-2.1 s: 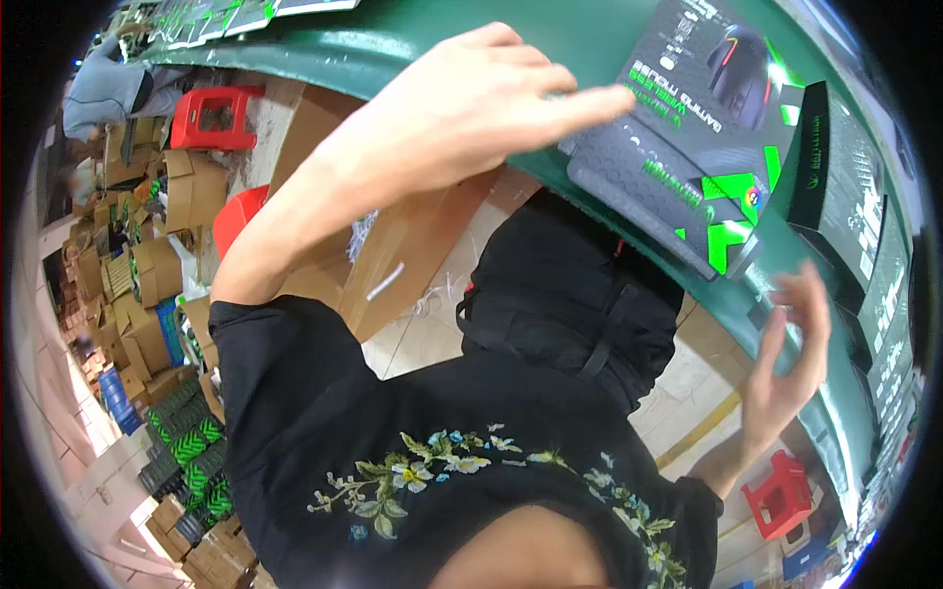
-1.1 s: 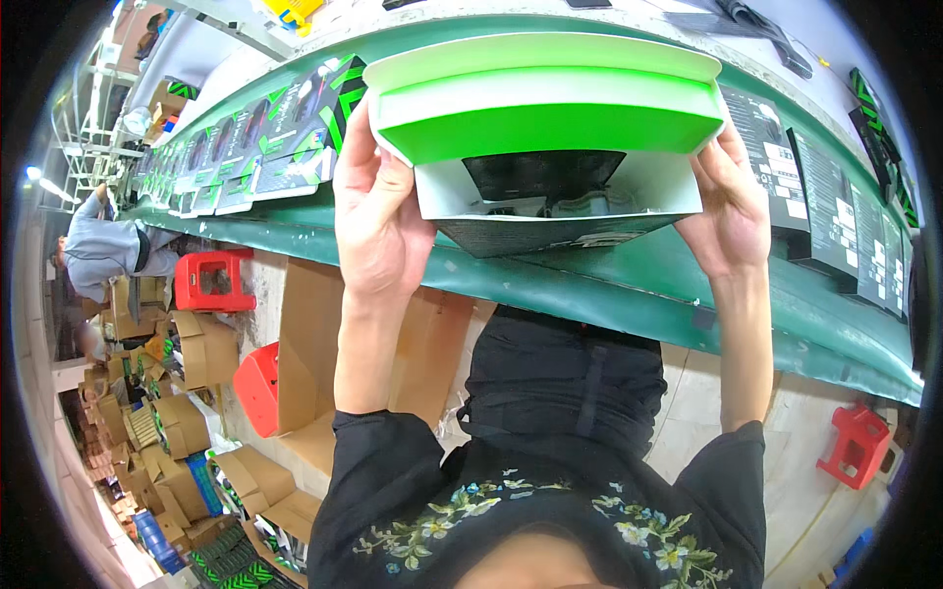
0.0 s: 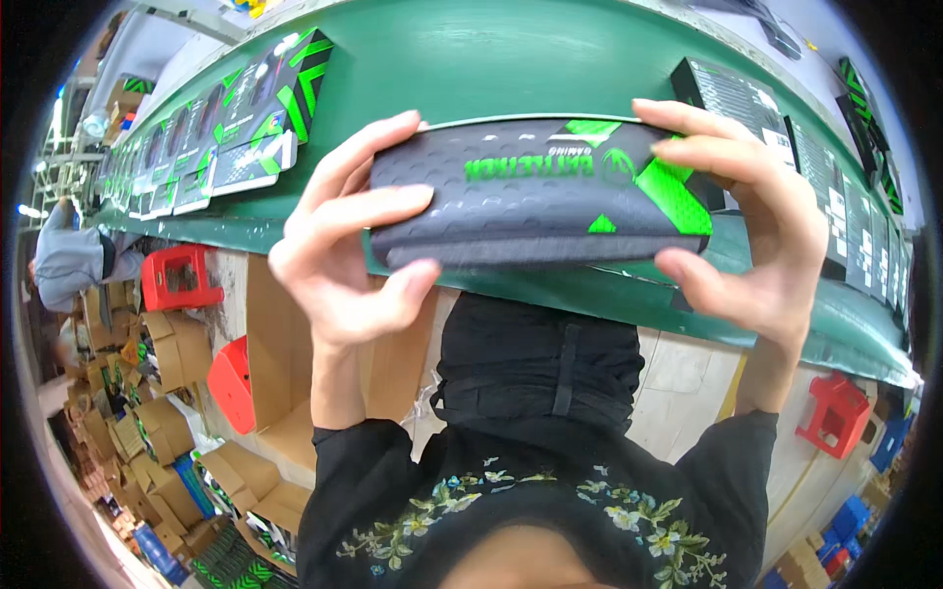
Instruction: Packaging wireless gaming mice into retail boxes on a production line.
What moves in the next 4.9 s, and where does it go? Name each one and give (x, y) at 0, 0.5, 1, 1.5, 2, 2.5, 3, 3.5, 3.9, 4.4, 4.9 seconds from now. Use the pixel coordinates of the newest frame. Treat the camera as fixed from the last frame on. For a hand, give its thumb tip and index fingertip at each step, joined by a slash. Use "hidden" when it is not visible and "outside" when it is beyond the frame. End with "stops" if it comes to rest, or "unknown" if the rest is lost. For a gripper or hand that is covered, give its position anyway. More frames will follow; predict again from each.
black and green gaming mouse box: (542, 191) (546, 177) (543, 188) (604, 192) (581, 170) (618, 157) (704, 111) stops
black and green gaming mouse box: (273, 115) (273, 115) (273, 115) (273, 115) (273, 115) (273, 115) (319, 89) (331, 85) (327, 105) (312, 106) (214, 41)
black and green gaming mouse box: (206, 147) (206, 147) (206, 147) (206, 147) (206, 147) (206, 147) (206, 147) (206, 147) (206, 147) (230, 134) (173, 79)
left hand: (436, 263)/(420, 186) (452, 239)/(435, 146) (379, 262)/(331, 126) (525, 219)/(453, 157) (514, 167)/(435, 123) (527, 178)/(494, 91) (318, 178)/(291, 116) (324, 164)/(331, 132) (296, 202)/(273, 157) (235, 197)/(224, 163) (183, 161)/(189, 126)
right hand: (674, 274)/(672, 170) (675, 224)/(669, 143) (715, 220)/(703, 87) (682, 202)/(667, 117) (582, 199)/(690, 94) (706, 184)/(737, 111) (688, 44)/(704, 7) (544, 154)/(528, 100) (541, 169)/(514, 108) (420, 154)/(347, 114) (324, 67)/(276, 64)

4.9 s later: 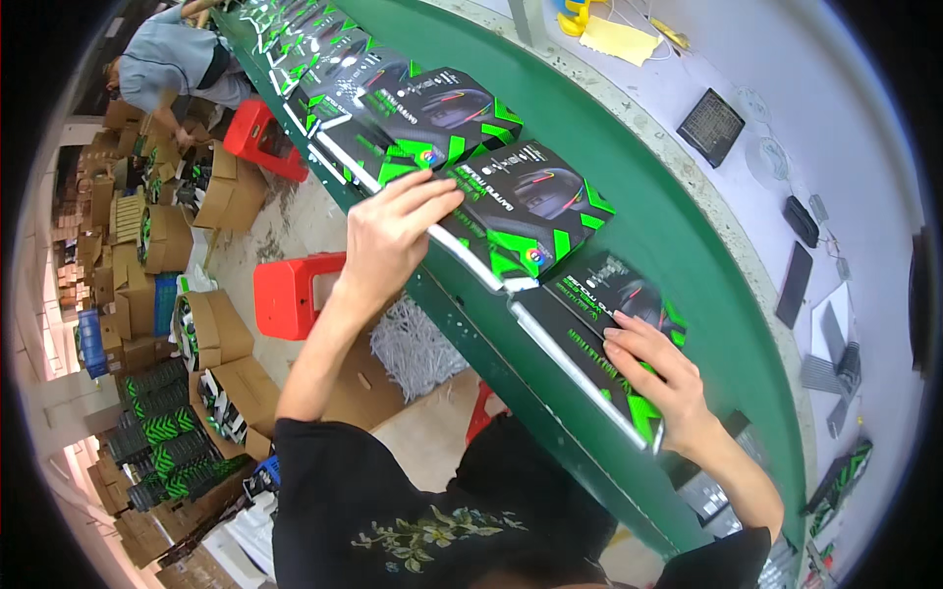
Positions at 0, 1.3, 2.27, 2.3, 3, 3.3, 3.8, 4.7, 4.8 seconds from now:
black and green gaming mouse box: (611, 336) (594, 202) (616, 240) (611, 242) (710, 176) (705, 155) (732, 280) (649, 431) (647, 433)
black and green gaming mouse box: (516, 214) (606, 136) (625, 165) (618, 165) (741, 128) (737, 94) (777, 228) (721, 393) (720, 397)
black and green gaming mouse box: (427, 125) (512, 105) (489, 104) (482, 101) (631, 37) (620, 25) (616, 17) stops
dark rectangular label sheet: (710, 127) (710, 127) (710, 127) (710, 127) (710, 127) (710, 127) (710, 127) (817, 183) (817, 217)
left hand: (425, 217)/(458, 193) (500, 57)/(530, 21) (485, 140)/(507, 112) (476, 130)/(494, 113) (613, 67)/(644, 70) (608, 43)/(635, 49) (635, 171)/(660, 144) (808, 229)/(801, 174) (788, 233)/(803, 192)
right hand: (626, 392)/(609, 348) (669, 230)/(691, 152) (664, 274)/(677, 229) (663, 269)/(668, 227) (742, 193)/(762, 180) (747, 155)/(758, 153) (767, 320)/(777, 325) (676, 481)/(696, 478) (674, 484)/(693, 481)

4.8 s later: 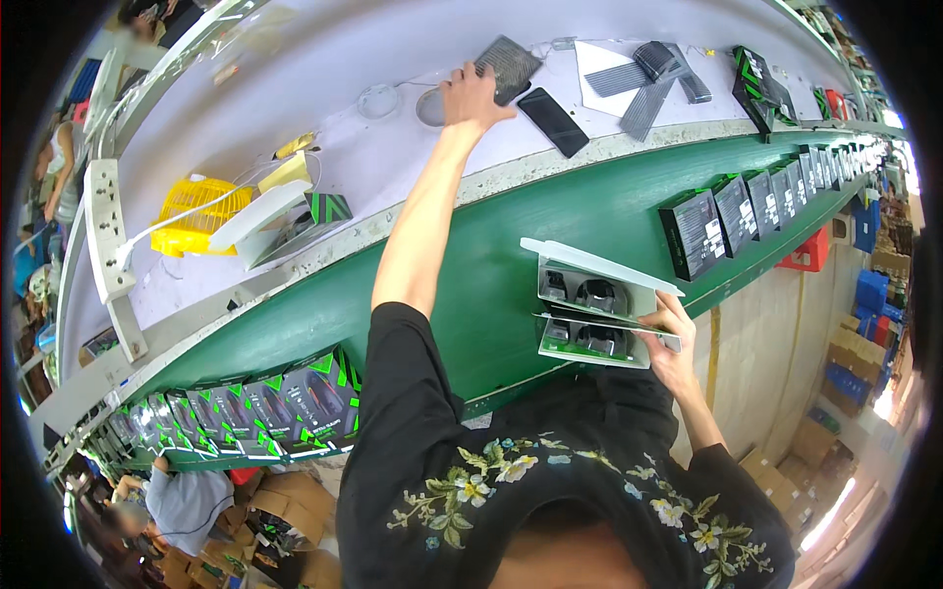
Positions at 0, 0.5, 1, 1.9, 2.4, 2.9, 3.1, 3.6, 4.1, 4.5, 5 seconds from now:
black and green gaming mouse box: (592, 340) (601, 340) (594, 355) (591, 348) (612, 341) (574, 275) (434, 163) (370, 142) (370, 142) (370, 142) hidden
black and green gaming mouse box: (595, 286) (607, 283) (604, 301) (603, 291) (620, 283) (553, 222) (391, 103) (348, 98) hidden hidden hidden
black and green gaming mouse box: (321, 401) (321, 401) (321, 401) (321, 401) (321, 401) (321, 401) (321, 401) (321, 401) (363, 386) (357, 386) (370, 186)
black and green gaming mouse box: (271, 414) (271, 414) (271, 414) (271, 414) (271, 414) (271, 414) (271, 414) (271, 414) (307, 417) (308, 454) (272, 305)
dark rectangular label sheet: (507, 68) (495, 74) (577, 66) (589, 64) stops
pair of clear tape rolls: (405, 105) (405, 105) (405, 105) (406, 105) (626, 146) (626, 115) stops
left hand: (509, 109)/(479, 70) (480, 108)/(481, 71) (574, 98)/(570, 61) (401, 111)/(393, 87) (623, 135)/(622, 128) (356, 202)/(266, 238) (322, 253)/(274, 292) (367, 437)/(350, 451) (347, 418)/(340, 416) (338, 431)/(328, 427) (283, 268)/(294, 263)
right hand: (637, 333)/(642, 321) (648, 331)/(649, 324) (643, 350)/(645, 338) (640, 339)/(643, 326) (659, 332)/(658, 322) (611, 250)/(611, 231) (469, 132)/(463, 92) (403, 94)/(414, 52) (424, 391)/(383, 405) (401, 363)/(366, 368) (393, 145)/(393, 124)

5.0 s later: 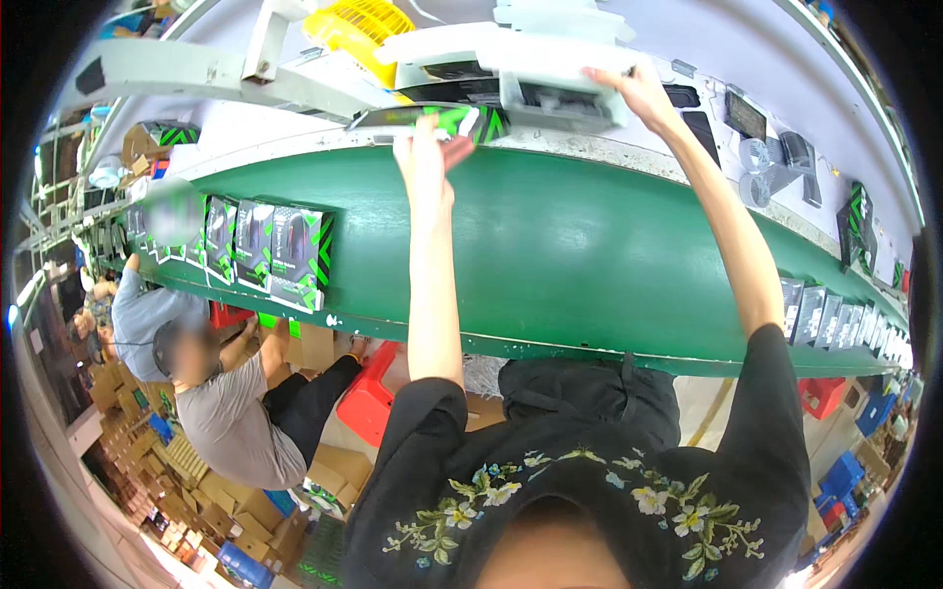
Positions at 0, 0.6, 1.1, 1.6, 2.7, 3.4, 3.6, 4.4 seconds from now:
black and green gaming mouse box: (427, 122) (447, 97) (460, 90) (460, 90) (460, 90) hidden hidden hidden
black and green gaming mouse box: (301, 255) (301, 255) (301, 255) (321, 252) (475, 273) (578, 96) (566, 91) (570, 104)
black and green gaming mouse box: (256, 244) (256, 244) (256, 244) (256, 244) (354, 282) (479, 89) (456, 95) (475, 108)
left hand: (432, 111)/(438, 117) (458, 112)/(401, 122) (470, 158)/(410, 144) (292, 283)/(296, 286) (406, 278)/(403, 274) (442, 127)/(407, 131) (466, 114)/(450, 105) (490, 304)/(477, 283)
right hand: (589, 75)/(589, 62) (608, 89)/(594, 95) (601, 177)/(598, 163) (575, 306)/(570, 285) (513, 315)/(510, 272) (564, 126)/(606, 103) (536, 106)/(573, 79) (631, 333)/(636, 326)

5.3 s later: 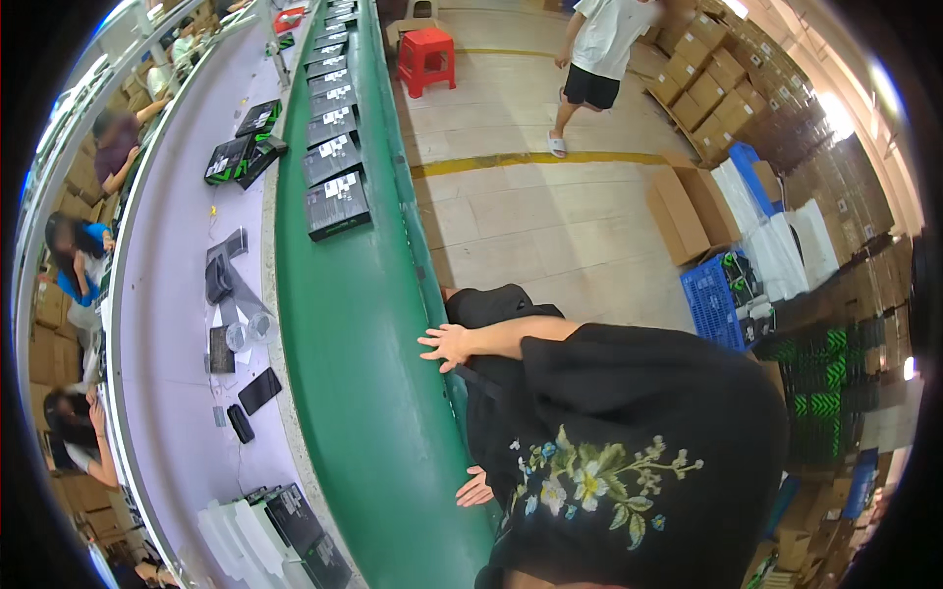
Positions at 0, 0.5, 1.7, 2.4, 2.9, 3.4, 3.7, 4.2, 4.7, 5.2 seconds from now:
left hand: (463, 470)/(441, 479) (467, 431)/(441, 437) (482, 454)/(494, 471) (523, 421)/(521, 419) (522, 410)/(520, 408) (689, 475)/(718, 467) (549, 358)/(546, 355) (534, 418)/(533, 418) (532, 387)/(532, 383) (528, 399)/(529, 396)
right hand: (445, 376)/(418, 361) (442, 370)/(422, 356) (388, 377)/(392, 374) (420, 359)/(422, 343) (421, 367)/(421, 340) (418, 366)/(418, 343) (420, 359)/(418, 341) (419, 359)/(416, 344) (414, 352)/(409, 337) (418, 351)/(414, 335)

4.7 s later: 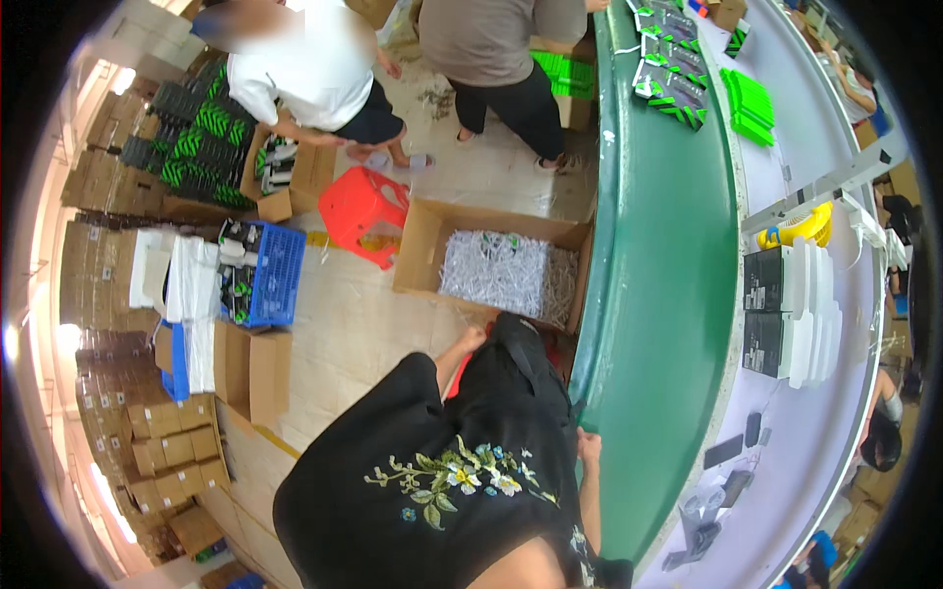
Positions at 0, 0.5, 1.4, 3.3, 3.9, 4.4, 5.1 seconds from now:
left hand: (491, 337)/(488, 337) (498, 325)/(496, 324) (461, 348)/(464, 346) (553, 267)/(532, 264) (594, 259)/(593, 256) (595, 288)/(599, 282) (534, 298)/(526, 302)
right hand: (581, 425)/(578, 439) (577, 423)/(573, 438) (566, 425)/(561, 437) (684, 401)/(688, 404) (752, 348)/(758, 352) (653, 400)/(655, 399) (526, 442)/(521, 444)

